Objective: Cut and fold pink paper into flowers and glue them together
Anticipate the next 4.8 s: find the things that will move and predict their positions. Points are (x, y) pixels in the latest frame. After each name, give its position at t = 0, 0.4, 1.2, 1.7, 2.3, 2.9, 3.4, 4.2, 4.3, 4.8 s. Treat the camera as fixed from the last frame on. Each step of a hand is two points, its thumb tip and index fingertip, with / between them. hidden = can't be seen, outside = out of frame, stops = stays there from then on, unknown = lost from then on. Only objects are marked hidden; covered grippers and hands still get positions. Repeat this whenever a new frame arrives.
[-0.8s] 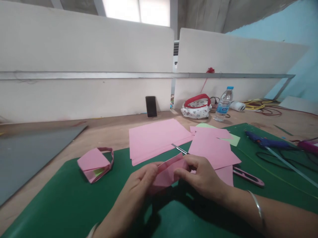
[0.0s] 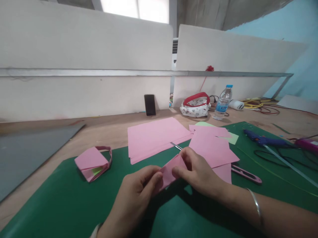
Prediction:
small folded pink paper: (169, 173) (169, 182) (168, 189) (168, 191) (166, 189) (171, 188) (169, 188) (167, 189) stops
left hand: (164, 173)/(166, 182) (163, 174)/(164, 188) (158, 182)/(162, 183) (167, 183)/(160, 196) (167, 188)/(159, 199) (167, 187)/(159, 198) (170, 189)/(166, 190) (142, 212)/(127, 207) (136, 199)/(129, 197) (157, 203)/(153, 191)
right hand: (175, 169)/(178, 161) (176, 171)/(175, 179) (179, 175)/(176, 180) (176, 178)/(174, 185) (174, 201)/(179, 206) (197, 202)/(200, 211) (185, 205)/(185, 205) (187, 203)/(186, 207) (186, 204)/(186, 207) (179, 192)/(169, 168)

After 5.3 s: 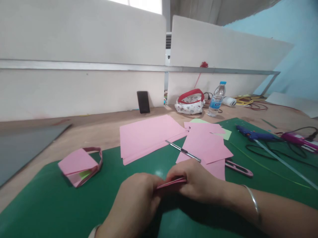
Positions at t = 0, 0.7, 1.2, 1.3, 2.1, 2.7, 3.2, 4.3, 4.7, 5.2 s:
small folded pink paper: (170, 185) (164, 189) (161, 183) (161, 183) (157, 173) (161, 190) (160, 192) (156, 182) (157, 182) (158, 186)
left hand: (158, 192)/(157, 206) (162, 178)/(174, 202) (166, 188)/(172, 188) (164, 179)/(171, 186) (154, 165)/(160, 160) (169, 179)/(173, 179) (164, 169)/(173, 178) (155, 173)/(161, 162) (155, 172)/(161, 163) (158, 173)/(164, 166)
right hand: (171, 187)/(169, 189) (176, 190)/(165, 169) (172, 176)/(167, 182) (172, 177)/(171, 184) (175, 164)/(172, 173) (174, 169)/(164, 164) (173, 167)/(165, 165) (170, 186)/(170, 189) (171, 186)/(171, 190) (172, 176)/(163, 172)

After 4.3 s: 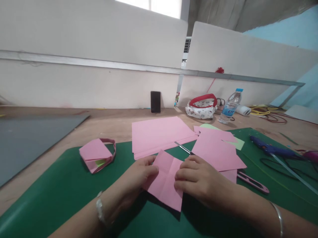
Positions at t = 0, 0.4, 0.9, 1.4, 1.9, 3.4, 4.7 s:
small folded pink paper: (166, 180) (167, 181) (169, 185) (172, 188) (174, 171) (180, 179) (171, 171)
left hand: (166, 172)/(171, 162) (166, 171)/(171, 163) (170, 172)/(175, 166) (178, 174)/(182, 185) (177, 165)/(181, 169) (174, 173)/(180, 170) (179, 172)/(174, 172)
right hand: (180, 186)/(179, 190) (181, 187)/(180, 191) (183, 177)/(174, 172) (183, 182)/(175, 158) (180, 177)/(182, 177) (189, 172)/(184, 168) (180, 175)/(177, 177)

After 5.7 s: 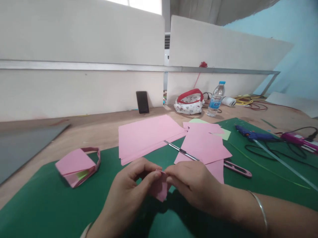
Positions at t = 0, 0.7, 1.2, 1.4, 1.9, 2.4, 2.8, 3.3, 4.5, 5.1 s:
small folded pink paper: (160, 186) (168, 177) (165, 161) (158, 164) (162, 165) (160, 163) (162, 167) (161, 169) (163, 177) (152, 168)
left hand: (162, 170)/(163, 176) (167, 176)/(171, 178) (159, 160)/(161, 179) (162, 167)/(162, 175) (165, 171)/(165, 173) (163, 173)/(164, 169) (164, 176)/(166, 166) (162, 173)/(163, 171) (166, 175)/(164, 184) (161, 170)/(160, 168)
right hand: (170, 178)/(167, 184) (173, 172)/(171, 179) (176, 161)/(169, 162) (175, 167)/(163, 167) (168, 174)/(169, 180) (170, 168)/(164, 164) (170, 170)/(167, 169) (171, 167)/(165, 167) (168, 178)/(167, 179) (225, 155)/(218, 157)

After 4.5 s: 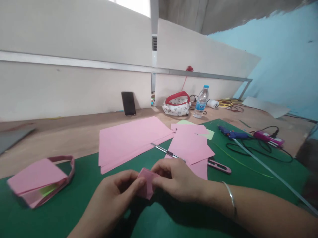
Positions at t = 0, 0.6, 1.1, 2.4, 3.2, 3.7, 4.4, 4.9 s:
small folded pink paper: (147, 182) (135, 175) (132, 173) (132, 172) (132, 172) (132, 174) (142, 184) (147, 177)
yellow-handled scissors: hidden hidden hidden hidden (185, 143) (196, 147) (160, 169) (171, 163)
cut pink paper sheets: (190, 149) (187, 154) (188, 150) (182, 149) (176, 128) stops
left hand: (150, 180)/(148, 190) (146, 176)/(145, 173) (144, 174)/(143, 176) (143, 174)/(141, 176) (143, 175)/(143, 177) (142, 173)/(141, 171) (156, 183)/(156, 185) (155, 183)/(155, 186)
right hand: (152, 184)/(151, 184) (209, 154)/(202, 158) (209, 152)/(210, 151) (195, 152)/(186, 152) (183, 133)/(182, 127) (199, 149)/(195, 147) (151, 184)/(151, 162) (158, 174)/(159, 158)

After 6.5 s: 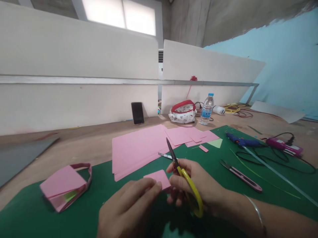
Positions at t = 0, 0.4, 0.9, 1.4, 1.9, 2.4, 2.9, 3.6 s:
small folded pink paper: (158, 180) (157, 193) (150, 186) (141, 180) (142, 181) (141, 183) (142, 183) (148, 188)
yellow-handled scissors: (181, 172) (178, 185) (178, 179) (174, 185) (174, 186) (174, 188) (175, 189) (173, 192)
left hand: (147, 200)/(160, 191) (145, 184)/(151, 167) (162, 183)/(158, 189) (153, 179)/(154, 178) (155, 181)/(156, 181) (154, 183)/(154, 183) (154, 184)/(153, 187) (159, 191)/(158, 193)
right hand: (166, 180)/(169, 172) (163, 205)/(165, 181) (166, 199)/(165, 178) (166, 213)/(166, 186) (167, 213)/(168, 190) (166, 213)/(170, 190) (166, 214)/(173, 193) (165, 220)/(170, 193)

